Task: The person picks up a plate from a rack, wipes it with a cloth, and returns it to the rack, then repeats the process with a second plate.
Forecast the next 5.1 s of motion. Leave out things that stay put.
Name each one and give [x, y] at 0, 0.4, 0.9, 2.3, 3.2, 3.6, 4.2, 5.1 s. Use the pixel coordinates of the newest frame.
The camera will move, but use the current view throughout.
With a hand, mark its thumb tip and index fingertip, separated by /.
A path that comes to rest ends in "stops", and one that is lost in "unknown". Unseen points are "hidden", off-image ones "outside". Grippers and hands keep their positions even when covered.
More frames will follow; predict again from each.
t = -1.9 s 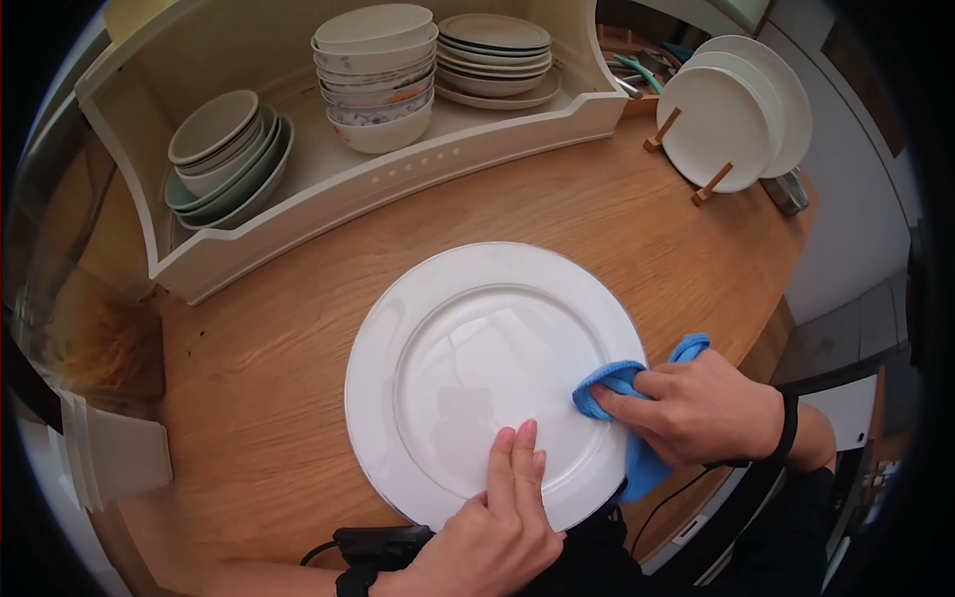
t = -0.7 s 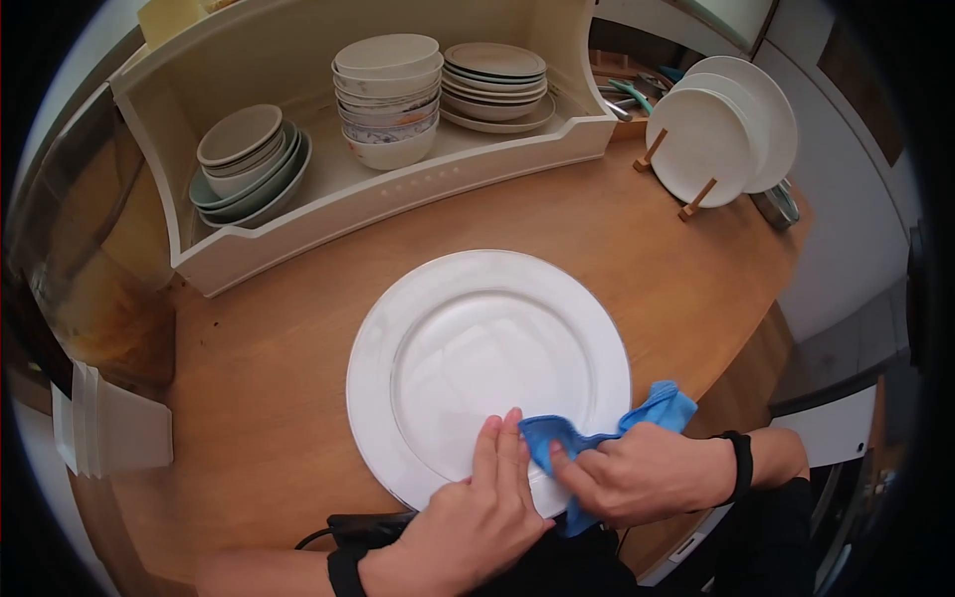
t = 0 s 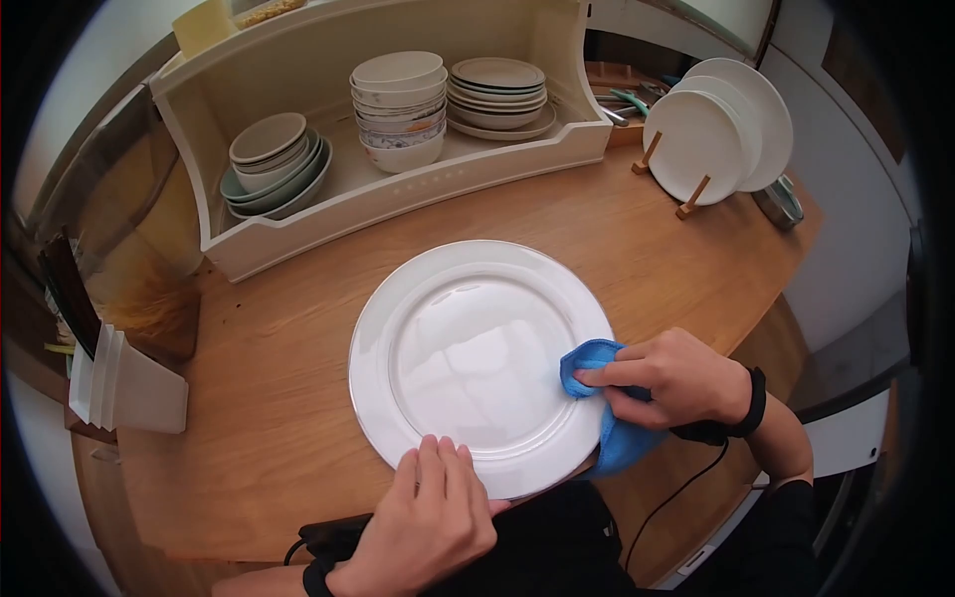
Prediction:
large white silver-rimmed plate: [482, 369] [468, 364] [460, 360] [454, 362] [451, 363] [457, 368] [435, 364] [464, 376]
blue microfiber cloth: [606, 394] [549, 418] [536, 433] [572, 443] [565, 390] [515, 384] [489, 435] [576, 390]
left hand: [506, 501]/[456, 455] [472, 491]/[452, 450] [454, 487]/[447, 453] [449, 484]/[444, 453] [438, 479]/[441, 454] [455, 486]/[447, 469] [426, 480]/[444, 459] [437, 492]/[444, 468]
right hand: [612, 400]/[582, 379] [557, 465]/[530, 424] [559, 466]/[516, 438] [613, 444]/[569, 427] [544, 479]/[498, 464] [516, 460]/[468, 451] [435, 388]/[400, 367] [581, 361]/[555, 325]

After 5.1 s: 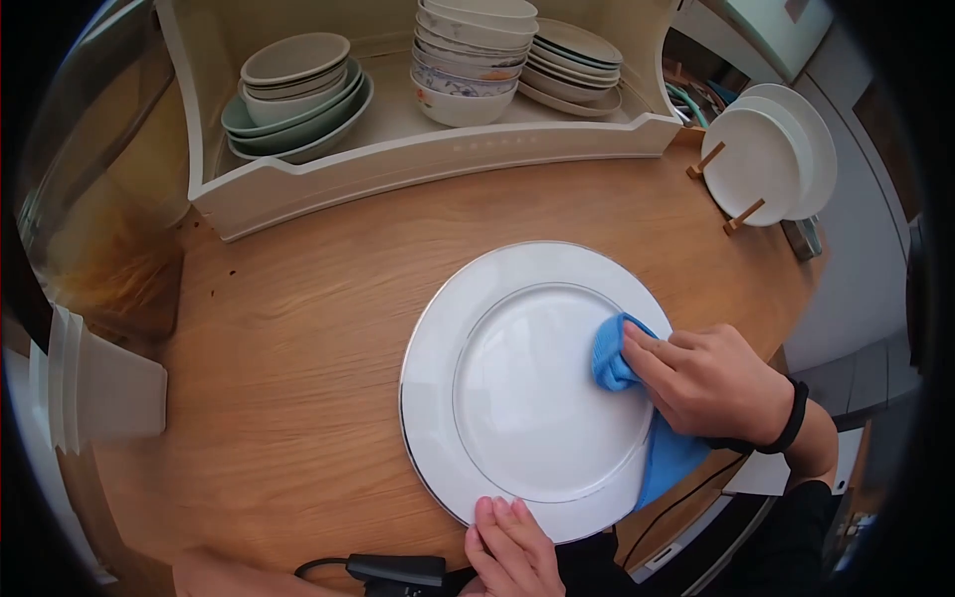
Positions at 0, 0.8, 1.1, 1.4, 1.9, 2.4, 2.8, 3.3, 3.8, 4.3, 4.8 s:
large white silver-rimmed plate: [537, 391] [530, 382] [516, 378] [515, 377] [511, 380] [517, 383] [517, 383] [529, 380] [530, 382] [527, 375] [522, 373]
blue microfiber cloth: [649, 410] [562, 465] [518, 458] [492, 453] [596, 433] [624, 399] [666, 394] [646, 442] [578, 496] [677, 408] [670, 367]
left hand: [503, 525]/[511, 498] [503, 515]/[505, 495] [505, 514]/[505, 498] [499, 499]/[510, 499] [499, 518]/[511, 495] [507, 518]/[514, 495] [518, 518]/[519, 496] [533, 522]/[518, 497] [526, 511]/[520, 494] stops
right hand: [655, 379]/[636, 339] [582, 499]/[562, 477] [563, 472]/[551, 453] [529, 455]/[529, 433] [483, 343]/[486, 317] [584, 288]/[539, 266] [659, 321]/[613, 292] [682, 456]/[636, 406] [606, 544]/[574, 474] [706, 390]/[654, 378] [630, 314]/[593, 280]

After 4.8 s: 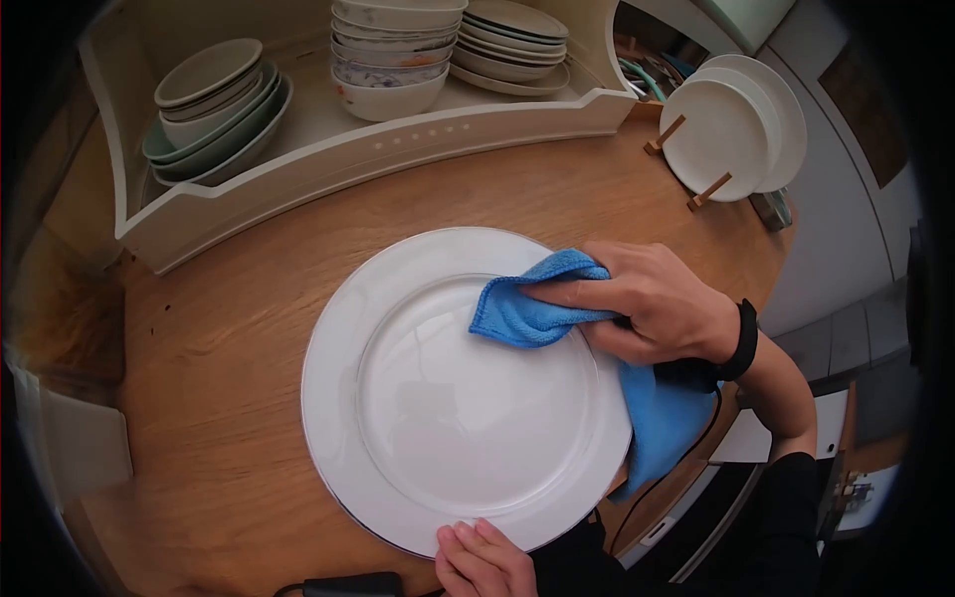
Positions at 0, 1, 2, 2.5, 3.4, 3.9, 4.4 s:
large white silver-rimmed plate: [466, 393] [479, 403] [460, 398] [451, 403] [466, 412] [466, 409] [448, 408]
blue microfiber cloth: [634, 373] [597, 481] [647, 380] [556, 402] [592, 391] [504, 516] [396, 490]
left hand: [479, 537]/[477, 519] [476, 544]/[476, 526] [471, 539]/[475, 522] [460, 539]/[474, 522] [464, 544]/[465, 529] [469, 549]/[459, 543] [461, 536]/[460, 528]
right hand: [585, 316]/[538, 282] [627, 504]/[565, 478] [602, 298]/[553, 319] [410, 320]/[363, 329] [623, 408]/[617, 370] [569, 517]/[498, 506] [452, 482]/[385, 458]

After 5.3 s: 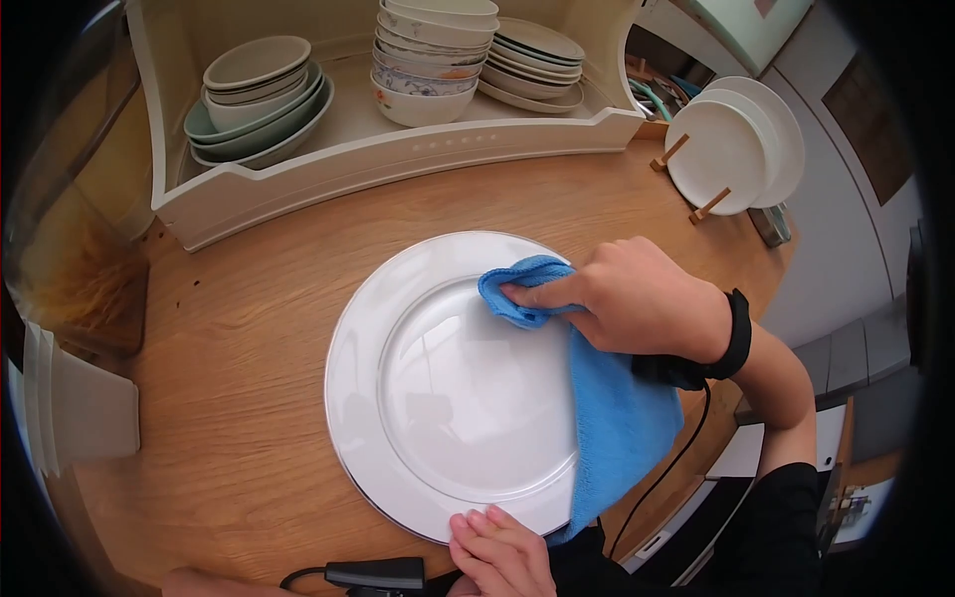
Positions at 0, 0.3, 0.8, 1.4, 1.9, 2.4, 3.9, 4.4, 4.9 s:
blue microfiber cloth: [612, 391] [640, 374] [626, 351] [583, 349] [611, 364] [579, 345] [658, 371] [632, 417] [569, 482]
left hand: [479, 521]/[484, 507] [476, 521]/[480, 505] [488, 518]/[486, 504] [476, 516]/[483, 506] [487, 519]/[483, 506] [534, 516]/[483, 503] stops
right hand: [581, 303]/[519, 293] [613, 285]/[558, 279] [552, 232]/[513, 244] [465, 258]/[442, 256] [526, 274]/[502, 278] [464, 249]/[446, 252] [600, 325]/[568, 316] [631, 429]/[586, 420] [595, 525]/[551, 465]

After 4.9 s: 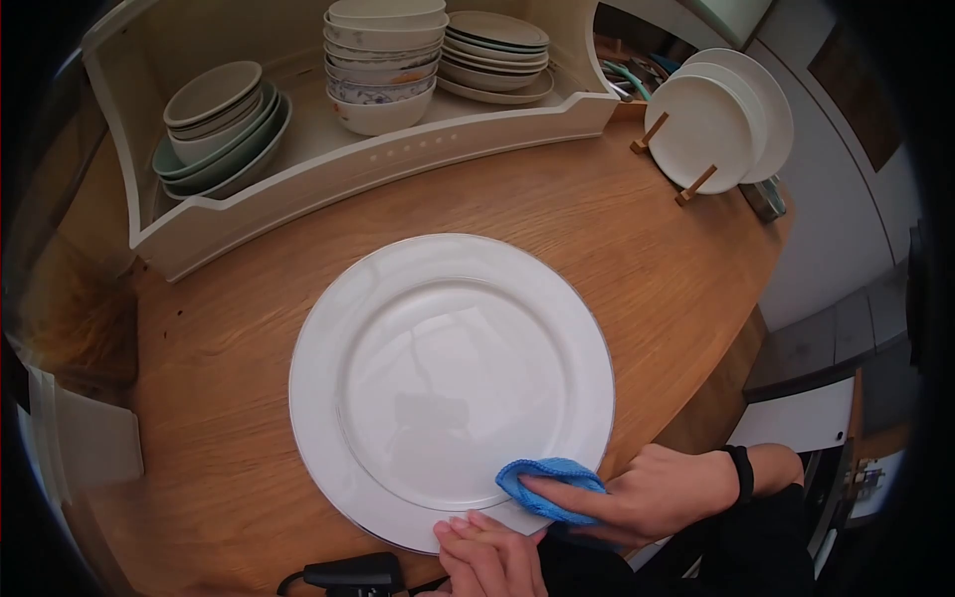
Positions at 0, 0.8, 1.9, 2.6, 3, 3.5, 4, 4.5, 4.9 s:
large white silver-rimmed plate: [451, 393] [459, 383] [477, 392] [473, 403] [484, 380] [482, 355] [485, 363] [505, 368] [498, 371]
blue microfiber cloth: [552, 490] [608, 386] [616, 374] [574, 492] [616, 431] [625, 376] [550, 485] [642, 385] [634, 378]
left hand: [505, 529]/[467, 512] [525, 546]/[528, 502] [523, 539]/[521, 501] [536, 557]/[540, 519] [530, 536]/[518, 501] [492, 517]/[487, 478] [504, 525]/[493, 488] [522, 526]/[507, 489] [512, 536]/[504, 505]
right hand: [583, 530]/[529, 474] [633, 414]/[575, 366] [650, 387]/[585, 351] [606, 537]/[551, 486] [634, 461]/[588, 409] [625, 448]/[593, 346] [570, 541]/[522, 472] [661, 407]/[617, 360] [652, 411]/[606, 358]

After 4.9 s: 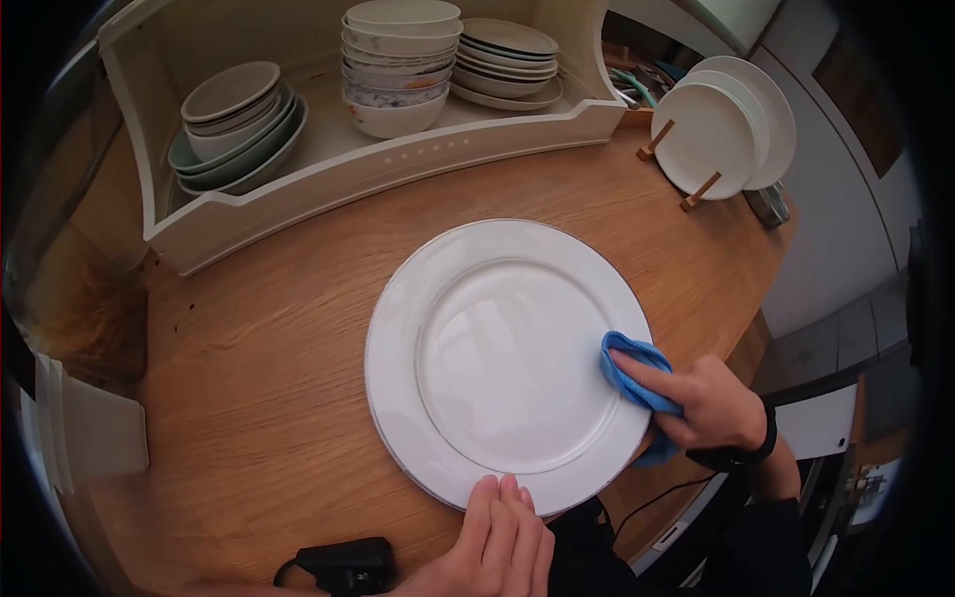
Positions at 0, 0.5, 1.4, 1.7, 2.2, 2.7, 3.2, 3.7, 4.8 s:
large white silver-rimmed plate: [509, 367] [506, 372] [518, 370] [513, 371] [494, 377] [527, 335] [525, 350] [486, 371] [516, 368]
blue microfiber cloth: [639, 378] [568, 481] [643, 363] [618, 437] [563, 482] [651, 351] [586, 449] [594, 440] [552, 464]
left hand: [520, 529]/[513, 498] [527, 532]/[518, 501] [530, 532]/[527, 496] [521, 530]/[518, 495] [540, 536]/[523, 508] [525, 503]/[508, 458] [511, 504]/[501, 472] [544, 558]/[555, 515] [509, 524]/[500, 488]
right hand: [656, 410]/[612, 358] [597, 521]/[549, 460] [671, 384]/[619, 339] [636, 483]/[597, 413] [597, 519]/[545, 460] [670, 378]/[624, 327] [604, 504]/[568, 425] [631, 467]/[569, 430] [589, 511]/[527, 457]

